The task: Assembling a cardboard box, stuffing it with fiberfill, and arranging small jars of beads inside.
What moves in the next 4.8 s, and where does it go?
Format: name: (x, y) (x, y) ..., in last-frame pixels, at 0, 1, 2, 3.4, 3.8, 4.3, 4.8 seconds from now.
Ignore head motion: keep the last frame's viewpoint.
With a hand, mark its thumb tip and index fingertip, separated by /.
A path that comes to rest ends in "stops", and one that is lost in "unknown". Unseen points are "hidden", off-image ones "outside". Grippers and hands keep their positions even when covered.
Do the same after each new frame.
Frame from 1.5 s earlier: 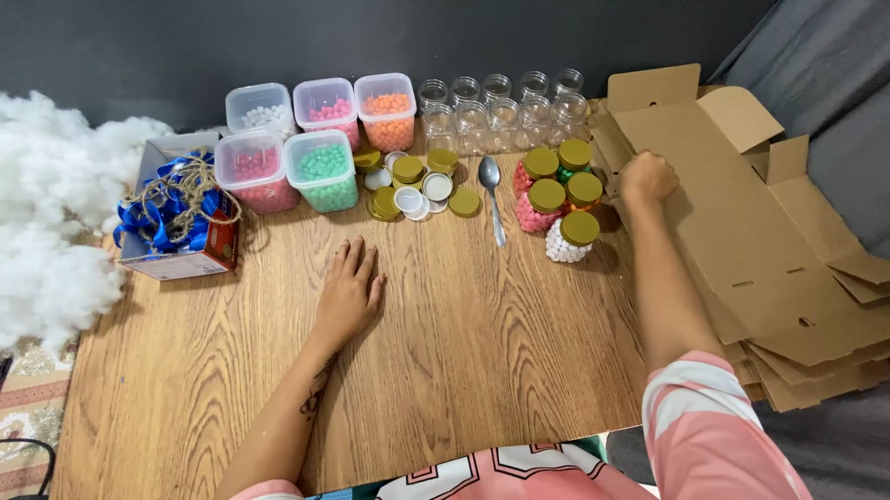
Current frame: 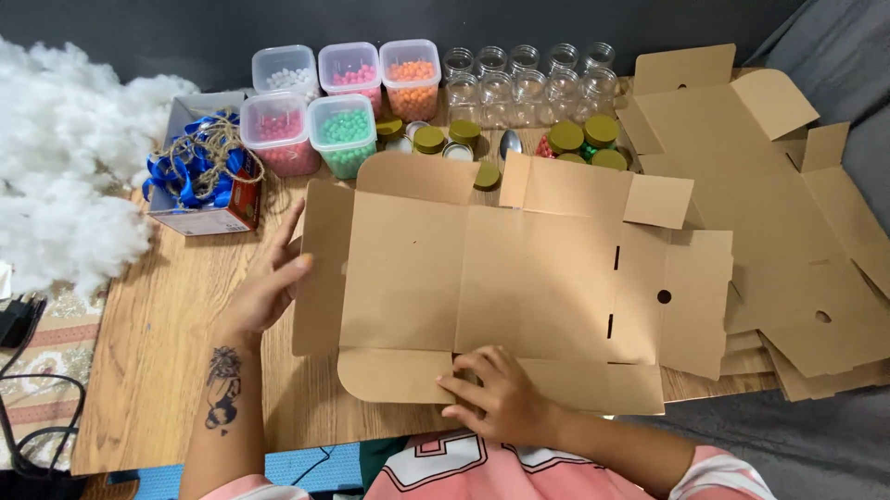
brown cardboard mailer box: (515, 285) (434, 312) (410, 312) (400, 327) (398, 328) stops
left hand: (308, 259)/(303, 201) (250, 313)/(232, 274) (436, 250)/(431, 196) (372, 291)/(399, 270) (370, 266)/(391, 250) (414, 260)/(418, 229) (434, 282)/(429, 241)
right hand: (442, 410)/(442, 381) (487, 346)/(480, 298) (464, 351)/(453, 305) (513, 271)/(498, 251) (519, 256)/(507, 227) (561, 276)/(563, 237) (505, 316)/(500, 273)

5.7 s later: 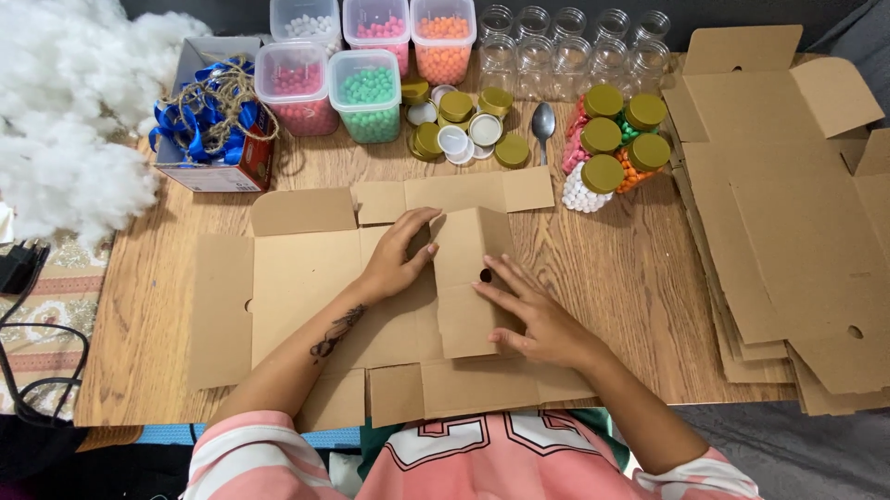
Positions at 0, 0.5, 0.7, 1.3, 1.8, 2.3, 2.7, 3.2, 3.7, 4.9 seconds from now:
brown cardboard mailer box: (396, 306) (392, 297) (386, 290) (408, 280) (400, 286) (394, 278) (396, 263) (394, 291) (397, 286) (452, 232)
left hand: (433, 246)/(442, 211) (339, 235)/(321, 191) (343, 290)/(324, 236) (419, 407)/(428, 334) (404, 374)/(396, 345) (392, 369)/(418, 360) (401, 313)/(403, 298) (405, 371)/(388, 339) (170, 308)/(149, 299) (366, 79)/(391, 35)
right hand: (485, 339)/(472, 286) (501, 344)/(488, 269) (475, 345)/(449, 301) (618, 306)/(603, 277) (615, 325)/(600, 288) (592, 320)/(591, 298) (583, 334)/(581, 307) (457, 206)/(446, 186) (438, 205)/(425, 162) (558, 230)/(562, 221)

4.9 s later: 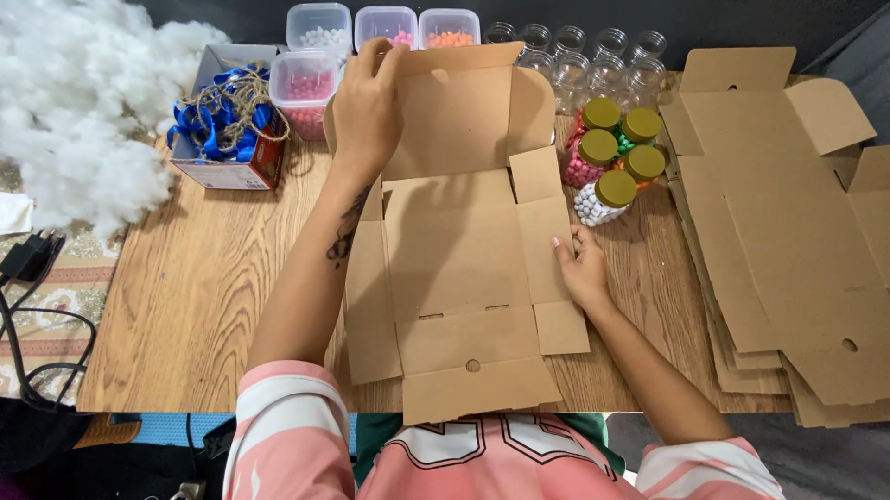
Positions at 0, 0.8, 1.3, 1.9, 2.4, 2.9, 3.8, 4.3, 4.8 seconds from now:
brown cardboard mailer box: (452, 236) (448, 240) (455, 243) (455, 228) (464, 223) (455, 201) (460, 197) stops
left hand: (375, 88)/(399, 48) (378, 266)/(369, 225) (383, 372)/(416, 335) (406, 328)/(396, 334) (408, 362)/(407, 357) (400, 303)/(391, 300) (424, 302)/(419, 284) (426, 299)/(431, 296) (450, 315)/(446, 290)
right hand: (555, 239)/(559, 231) (546, 265)/(544, 239) (568, 339)/(525, 327) (530, 311)/(534, 306) (530, 306)/(533, 301) (548, 296)/(557, 260) (522, 290)/(517, 274) (498, 301)/(494, 285) (486, 311)/(484, 287)

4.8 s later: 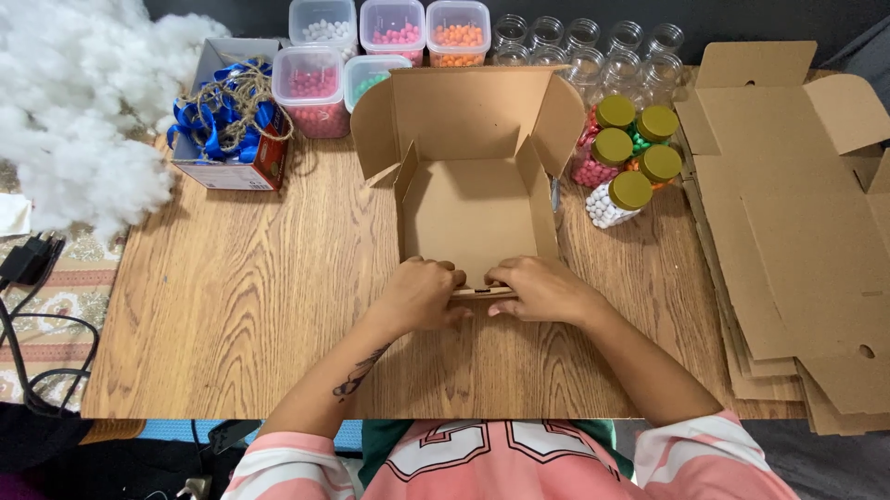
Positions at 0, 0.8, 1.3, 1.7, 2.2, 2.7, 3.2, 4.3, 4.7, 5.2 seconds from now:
large clump of white fiberfill: hidden hidden hidden hidden hidden hidden hidden (62, 177) (366, 174) (486, 242)
left hand: (458, 316)/(454, 291) (412, 199)/(413, 214) (408, 196)/(391, 195) (405, 194)/(402, 202) (390, 176)/(399, 184) (399, 180)/(400, 205) (249, 180)/(262, 189) (101, 192)/(92, 202) (365, 231)/(342, 225) (479, 271)/(475, 226)
right hand: (496, 314)/(493, 288) (529, 183)/(523, 183) (532, 179)/(523, 182) (531, 181)/(532, 182) (511, 168)/(516, 175) (514, 170)/(518, 178) (524, 169)/(528, 164) (522, 172)/(521, 164) (525, 167)/(529, 157) (532, 162)/(531, 167)

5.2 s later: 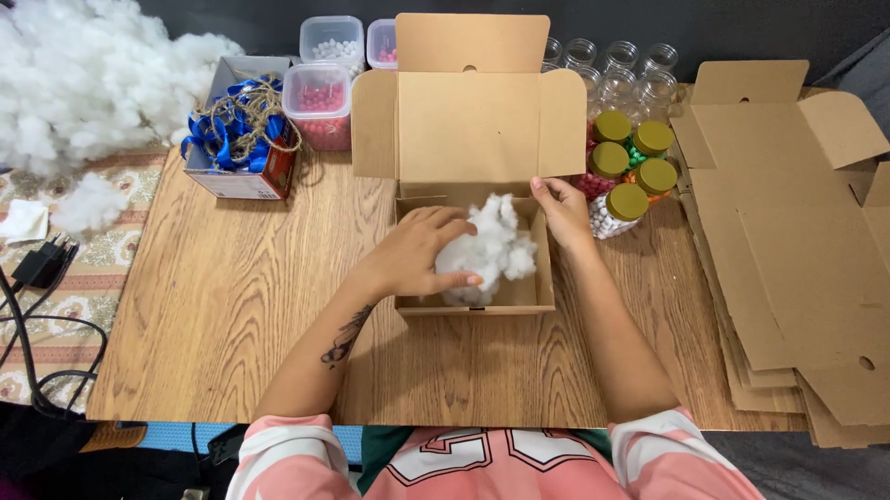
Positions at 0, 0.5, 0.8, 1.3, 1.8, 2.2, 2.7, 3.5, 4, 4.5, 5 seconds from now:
large clump of white fiberfill: (487, 253) (480, 257) (469, 255) (457, 241) (461, 243) (467, 258) (502, 261) (483, 268) (480, 262) (482, 235) (484, 236)
small tuft of white fiberfill: hidden hidden hidden hidden hidden hidden (363, 204) (360, 225) (312, 260) (298, 260) (298, 260)
left hand: (480, 281)/(477, 238) (450, 263)/(465, 242) (439, 252)/(450, 236) (414, 222)/(420, 208) (421, 228)/(423, 215) (449, 239)/(456, 228) (385, 212)/(387, 200) (366, 239)/(360, 221) (320, 224)/(299, 213) (450, 240)/(455, 224) (453, 245)/(462, 238)
right hand: (533, 176)/(532, 182) (491, 288)/(481, 215) (501, 260)/(482, 236) (485, 280)/(481, 206) (495, 252)/(476, 239) (474, 251)/(457, 215) (548, 227)/(504, 209) (491, 284)/(473, 271) (470, 291)/(460, 273) (476, 261)/(471, 222) (469, 281)/(459, 261)

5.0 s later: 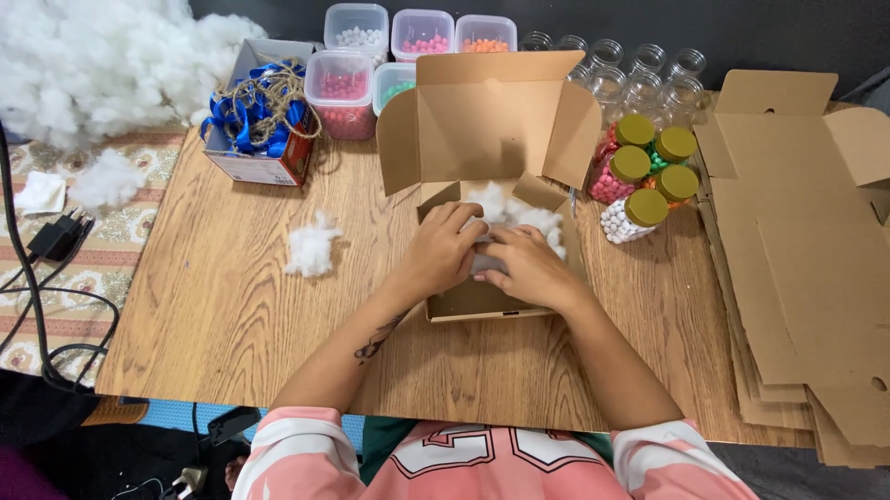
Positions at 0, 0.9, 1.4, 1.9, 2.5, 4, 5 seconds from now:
large clump of white fiberfill: (501, 233) (493, 255) (488, 262) (491, 268) (493, 276) (500, 261) (503, 271)
left hand: (468, 241)/(478, 234) (468, 274)/(462, 263) (463, 259)/(460, 255) (458, 236)/(464, 239) (438, 244)/(442, 248) (508, 280)/(510, 280) (497, 263)/(510, 256)
right hand: (482, 277)/(474, 257) (495, 300)/(490, 294) (498, 284)/(494, 282) (506, 247)/(498, 244) (497, 260)/(495, 262) (535, 260)/(526, 250) (540, 254)/(530, 247)

